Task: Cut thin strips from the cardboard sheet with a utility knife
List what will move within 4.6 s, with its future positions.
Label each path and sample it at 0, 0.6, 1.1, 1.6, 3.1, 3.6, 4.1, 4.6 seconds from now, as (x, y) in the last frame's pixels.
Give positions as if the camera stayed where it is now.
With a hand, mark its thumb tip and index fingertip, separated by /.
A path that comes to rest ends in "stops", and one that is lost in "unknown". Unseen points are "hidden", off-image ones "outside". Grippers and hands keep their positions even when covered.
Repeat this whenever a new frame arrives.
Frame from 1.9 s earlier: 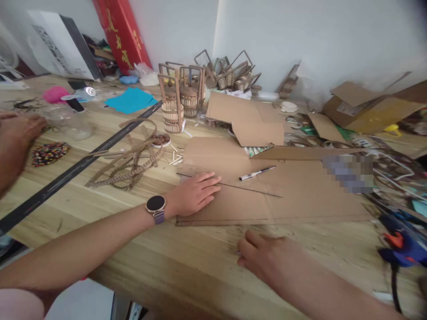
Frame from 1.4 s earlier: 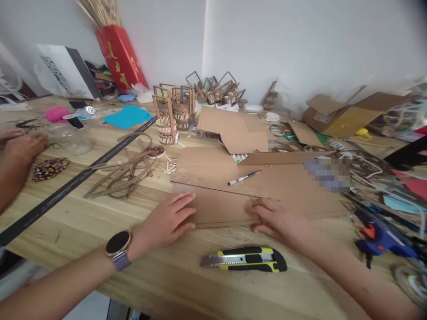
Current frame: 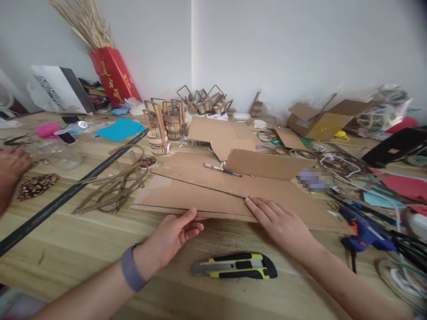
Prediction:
large brown cardboard sheet: (230, 188) (228, 189) (229, 187) (229, 186) (221, 193) (219, 197) stops
yellow and black utility knife: (237, 266) (237, 266) (237, 266) (237, 266) (237, 266) (237, 266) (237, 266) (315, 267)
left hand: (198, 205)/(199, 218) (213, 219)/(219, 198) (222, 217)/(216, 198) (221, 205)/(219, 197) (133, 213)/(157, 205) (135, 221)/(163, 212) (131, 226)/(161, 216) (134, 223)/(161, 215)
right hand: (262, 214)/(246, 202) (256, 213)/(244, 202) (260, 204)/(246, 198) (259, 208)/(247, 201) (284, 236)/(270, 221) (287, 244)/(263, 230) (259, 266)/(246, 242) (304, 267)/(304, 260)

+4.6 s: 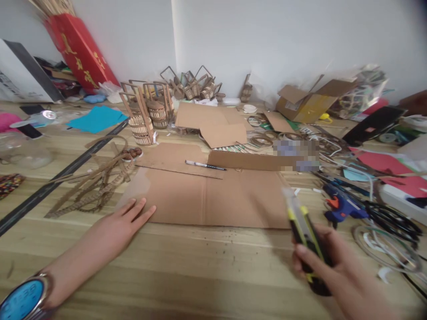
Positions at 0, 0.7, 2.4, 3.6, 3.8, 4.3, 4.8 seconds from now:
large brown cardboard sheet: (209, 188) (209, 188) (209, 188) (209, 188) (208, 185) (207, 187) (201, 184)
yellow and black utility knife: (306, 242) (373, 272) (398, 290) (362, 266) (361, 270) (352, 289) (342, 270)
left hand: (122, 220)/(152, 209) (129, 219)/(150, 209) (288, 207)/(289, 208) (311, 222)/(299, 216) (311, 225)/(299, 219) (292, 256)/(302, 232) (264, 238)/(280, 225)
right hand: (294, 243)/(294, 236) (376, 275)/(350, 259) (388, 274)/(375, 285) (365, 276)/(341, 248) (363, 281)/(336, 252) (355, 301)/(328, 266) (344, 277)/(322, 250)

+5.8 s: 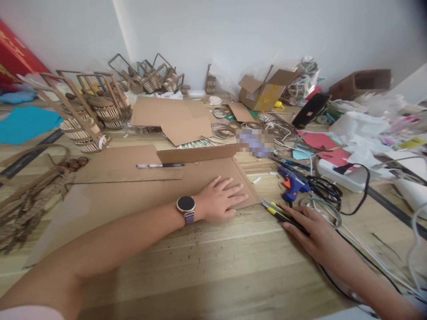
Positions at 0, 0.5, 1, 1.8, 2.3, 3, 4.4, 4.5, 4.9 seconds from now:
yellow and black utility knife: (286, 217) (283, 215) (283, 217) (279, 218) (276, 215) (270, 212) (256, 220) (256, 219) (259, 209)
left hand: (235, 213)/(246, 197) (233, 200)/(241, 192) (233, 199)/(241, 191) (232, 197)/(240, 188) (229, 195)/(236, 186) (210, 197)/(217, 187) (209, 195)/(215, 185) (210, 195)/(216, 185) (203, 199)/(210, 187)
right hand: (284, 222)/(276, 206) (283, 220)/(277, 204) (282, 220)/(275, 206) (280, 223)/(273, 208) (276, 218)/(269, 204) (272, 220)/(267, 206) (259, 223)/(254, 208) (257, 225)/(252, 209) (258, 212)/(254, 199)

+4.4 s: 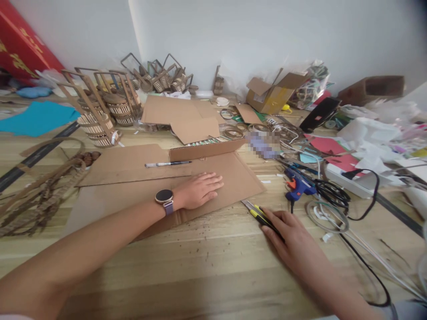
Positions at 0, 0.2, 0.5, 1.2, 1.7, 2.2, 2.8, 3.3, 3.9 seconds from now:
large brown cardboard sheet: (170, 186) (170, 186) (172, 187) (174, 188) (180, 189) (181, 188) (182, 188) stops
yellow and black utility knife: (263, 220) (263, 219) (266, 210) (255, 213) (258, 206) (251, 215) (251, 210) (241, 216) (241, 213)
left hand: (217, 193)/(222, 184) (218, 194)/(223, 184) (211, 197)/(217, 186) (205, 197)/(213, 186) (213, 194)/(217, 183) (213, 194)/(218, 183) (193, 202)/(202, 189) unknown
right hand: (266, 223)/(261, 208) (264, 225)/(259, 209) (265, 212)/(261, 199) (257, 217)/(251, 202) (258, 210)/(252, 197) (253, 220)/(246, 205) (253, 213)/(247, 199) (244, 223)/(237, 207) (243, 218)/(238, 203)

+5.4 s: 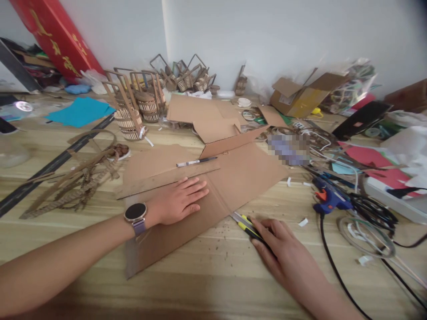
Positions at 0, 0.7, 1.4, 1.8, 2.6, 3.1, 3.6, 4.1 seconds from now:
yellow and black utility knife: (251, 229) (250, 224) (250, 224) (255, 212) (255, 214) (247, 226) (239, 241) (223, 253)
left hand: (200, 208)/(207, 192) (202, 204)/(209, 189) (202, 205)/(209, 190) (190, 204)/(197, 187) unknown
right hand: (255, 238)/(248, 220) (255, 234)/(247, 217) (255, 232)/(248, 215) (257, 217)/(250, 202) (260, 220)/(250, 206) (252, 233)/(243, 216) (248, 246)/(236, 227) (231, 264)/(220, 240)

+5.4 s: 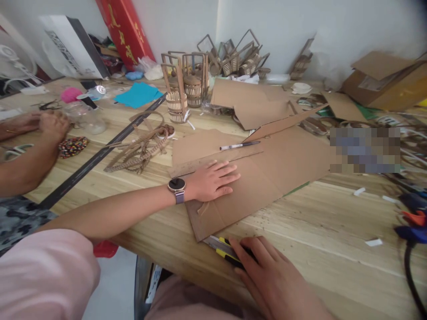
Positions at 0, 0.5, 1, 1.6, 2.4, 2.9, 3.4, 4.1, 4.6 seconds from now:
large brown cardboard sheet: (250, 172) (252, 172) (256, 173) (258, 173) (261, 161) (257, 135) (253, 139) (268, 132) (268, 132)
yellow and black utility knife: (230, 252) (228, 247) (231, 252) (254, 256) stops
thin cardboard strip: hidden hidden hidden hidden (248, 215) (260, 207) (253, 188) (331, 170) (254, 174)
left hand: (232, 191)/(238, 176) (232, 192)/(241, 177) (233, 195)/(242, 180) (203, 177)/(204, 171) (198, 164)/(195, 163) (198, 122)/(197, 123) (192, 136)/(191, 139) (315, 178)/(296, 174) (265, 180)/(260, 189)
right hand: (239, 264)/(228, 242) (241, 257)/(228, 239) (241, 259)/(226, 241) (279, 227)/(269, 206) (290, 210)/(283, 193) (283, 205)/(266, 195) (284, 186)/(276, 189) (314, 77)/(316, 89) (344, 123)/(338, 102)

